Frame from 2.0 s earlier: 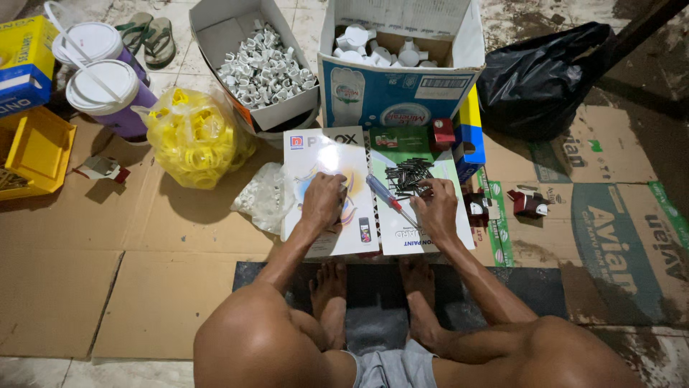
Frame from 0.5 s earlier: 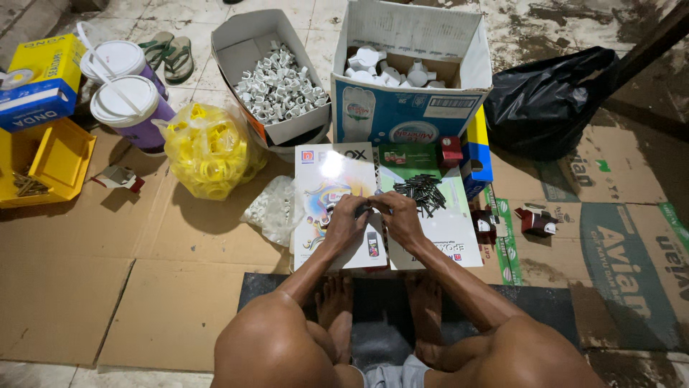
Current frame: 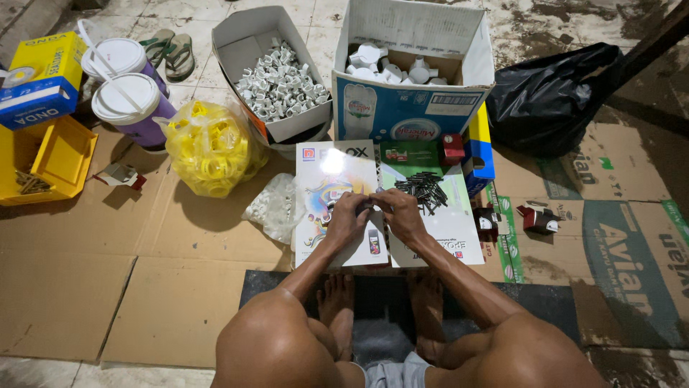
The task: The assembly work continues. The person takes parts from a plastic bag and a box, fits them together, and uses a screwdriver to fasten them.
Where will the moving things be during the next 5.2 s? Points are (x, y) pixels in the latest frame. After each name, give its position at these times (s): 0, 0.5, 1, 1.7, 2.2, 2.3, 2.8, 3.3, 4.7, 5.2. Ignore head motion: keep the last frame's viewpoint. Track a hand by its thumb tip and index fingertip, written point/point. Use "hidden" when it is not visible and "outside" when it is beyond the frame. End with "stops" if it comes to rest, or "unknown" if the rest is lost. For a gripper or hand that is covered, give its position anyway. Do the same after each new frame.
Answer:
screwdriver with blue and red handle: (394, 204) (394, 204) (393, 214) (388, 213) (393, 212) (383, 226) (392, 210) (383, 222) (385, 217) (394, 208)
right hand: (375, 201)/(369, 198) (375, 205)/(369, 202) (402, 226)/(409, 216) (394, 223)/(398, 228) (396, 221)/(398, 225) (387, 233)/(395, 238) (397, 219)/(400, 224) (389, 231)/(395, 235) (391, 232)/(397, 238) (398, 219)/(397, 225)

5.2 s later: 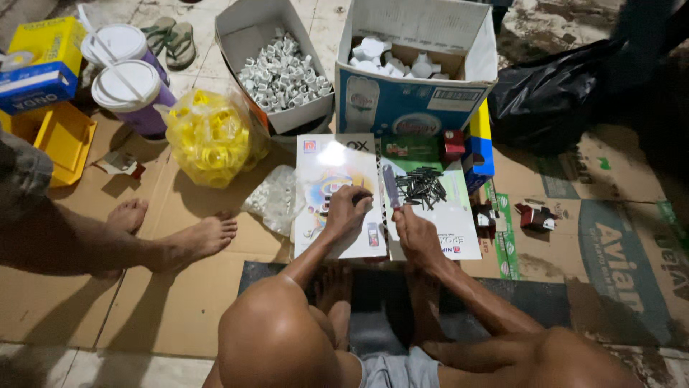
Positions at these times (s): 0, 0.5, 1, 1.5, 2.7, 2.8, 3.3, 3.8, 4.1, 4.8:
left hand: (371, 199)/(372, 195) (369, 200)/(370, 195) (369, 201)/(370, 195) (374, 201)/(370, 189) (341, 198)/(342, 187) (351, 199)/(351, 190) (360, 215)/(352, 203) (361, 205)/(364, 197) (365, 205)/(368, 198) (367, 206)/(368, 197)
right hand: (397, 213)/(397, 219) (398, 213)/(398, 219) (395, 215)/(397, 225) (405, 214)/(416, 216) (392, 203)/(393, 193) (374, 206)/(370, 185) (337, 142)/(347, 139) (416, 200)/(418, 190) (417, 206)/(414, 199) (419, 201)/(422, 196)

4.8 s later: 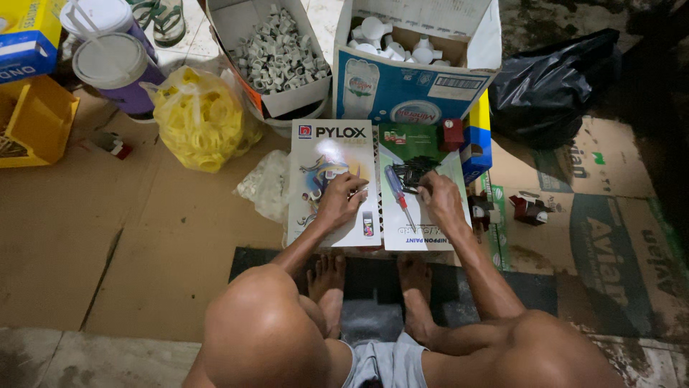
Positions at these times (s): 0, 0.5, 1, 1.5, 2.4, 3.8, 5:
screwdriver with blue and red handle: (401, 198) hidden hidden hidden hidden (396, 190) (390, 186)
right hand: (418, 189)/(421, 184) (387, 189)/(379, 173) (373, 187)/(365, 182) (374, 184)/(366, 180) (370, 188)/(368, 187) (398, 200)/(401, 192) (398, 198)/(391, 196)

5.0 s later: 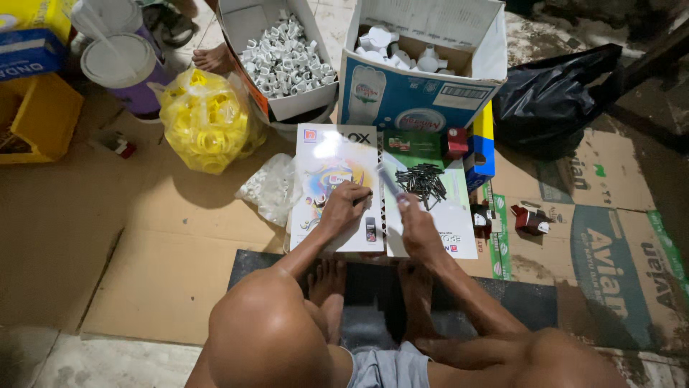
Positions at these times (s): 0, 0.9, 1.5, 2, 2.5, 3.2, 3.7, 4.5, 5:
screwdriver with blue and red handle: (396, 193) (397, 195) (396, 207) (418, 194) (421, 203) (454, 193) (431, 191) stops
left hand: (366, 199)/(372, 199) (368, 199)/(372, 198) (366, 198)/(368, 200) (370, 200)/(371, 195) (367, 194)/(369, 173) (325, 116)/(319, 109) (341, 192)/(343, 186) (361, 200)/(359, 191) (375, 199)/(373, 198)
right hand: (404, 205)/(397, 202) (401, 209)/(394, 212) (396, 212)/(395, 224) (412, 200)/(407, 210) (404, 207)/(411, 205) (413, 204)/(415, 205) (426, 206)/(433, 193) (424, 207)/(430, 205) (416, 190)/(417, 180)

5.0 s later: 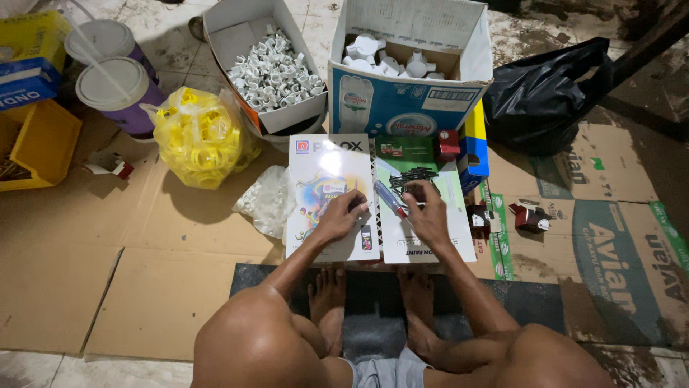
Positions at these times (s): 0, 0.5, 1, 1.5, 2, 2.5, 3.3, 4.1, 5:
screwdriver with blue and red handle: (397, 209) (397, 209) (397, 209) (397, 209) (397, 209) (385, 199) (379, 218) (393, 204) (391, 206)
small black nail: hidden (376, 207) (370, 209) (366, 199) (362, 203) (362, 203) hidden hidden hidden
right hand: (407, 195)/(408, 184) (384, 198)/(381, 195) (376, 211)/(373, 210) (365, 210)/(363, 199) (372, 208)/(365, 186) (384, 204)/(385, 191) (389, 227)/(392, 231) (404, 218)/(401, 225) (399, 217)/(395, 227)

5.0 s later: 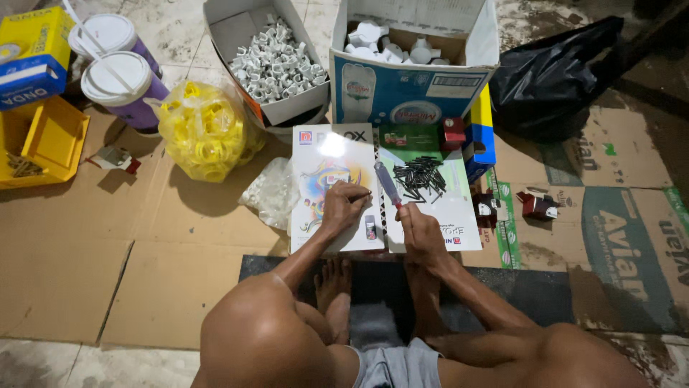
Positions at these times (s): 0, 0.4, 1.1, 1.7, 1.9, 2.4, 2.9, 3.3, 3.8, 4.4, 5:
screwdriver with blue and red handle: (394, 197) (388, 210) (391, 203) (387, 199) (384, 204) stops
clear plastic bag of white parts: (269, 193) (269, 193) (269, 193) (269, 193) (269, 193) (269, 193) (265, 190) (257, 175) (262, 171) (267, 176) (267, 174)
small white plastic clip: (366, 197) (365, 196) (365, 198) (350, 192) hidden hidden hidden hidden hidden hidden hidden
left hand: (366, 199)/(370, 195) (365, 198)/(370, 195) (366, 200)/(371, 195) (352, 184)/(349, 179) (321, 141)/(317, 136) (286, 160)/(287, 165) (277, 187)/(267, 167) (272, 169)/(251, 152) (274, 175)/(277, 176) (276, 189)/(274, 174) (277, 190)/(272, 179)
right hand: (403, 209)/(399, 218) (396, 217)/(402, 229) (396, 214)/(400, 223) (392, 209)/(406, 215) (393, 207)/(405, 215) (399, 204)/(409, 212) stops

